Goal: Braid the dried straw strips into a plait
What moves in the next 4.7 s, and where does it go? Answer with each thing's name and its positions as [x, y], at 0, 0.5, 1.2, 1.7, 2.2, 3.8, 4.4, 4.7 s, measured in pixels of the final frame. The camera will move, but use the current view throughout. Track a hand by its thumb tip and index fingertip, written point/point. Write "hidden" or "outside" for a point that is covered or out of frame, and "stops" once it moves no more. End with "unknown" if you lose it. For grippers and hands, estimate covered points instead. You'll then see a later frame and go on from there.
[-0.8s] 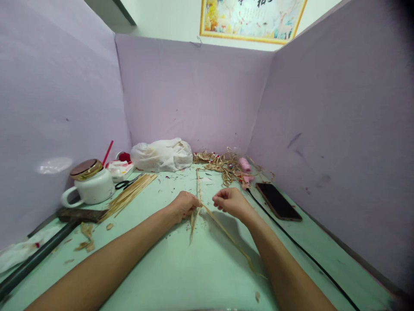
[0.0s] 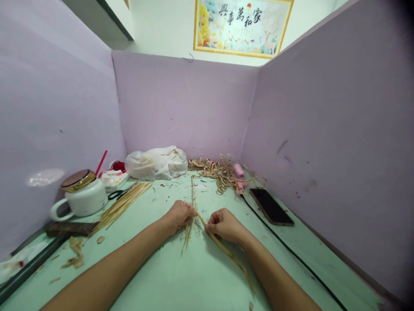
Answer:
left hand: [197, 214]/[195, 215] [197, 215]/[195, 215] [195, 217]/[195, 218] [198, 223]/[198, 226] [196, 214]/[197, 216] [194, 216]/[191, 215] [179, 212]/[178, 213] [140, 186]/[140, 186]
right hand: [208, 230]/[210, 233] [209, 233]/[211, 236] [197, 215]/[198, 218] [199, 217]/[197, 216] [197, 213]/[198, 216] [197, 216]/[196, 217] [197, 217]/[199, 220] [195, 216]/[199, 221]

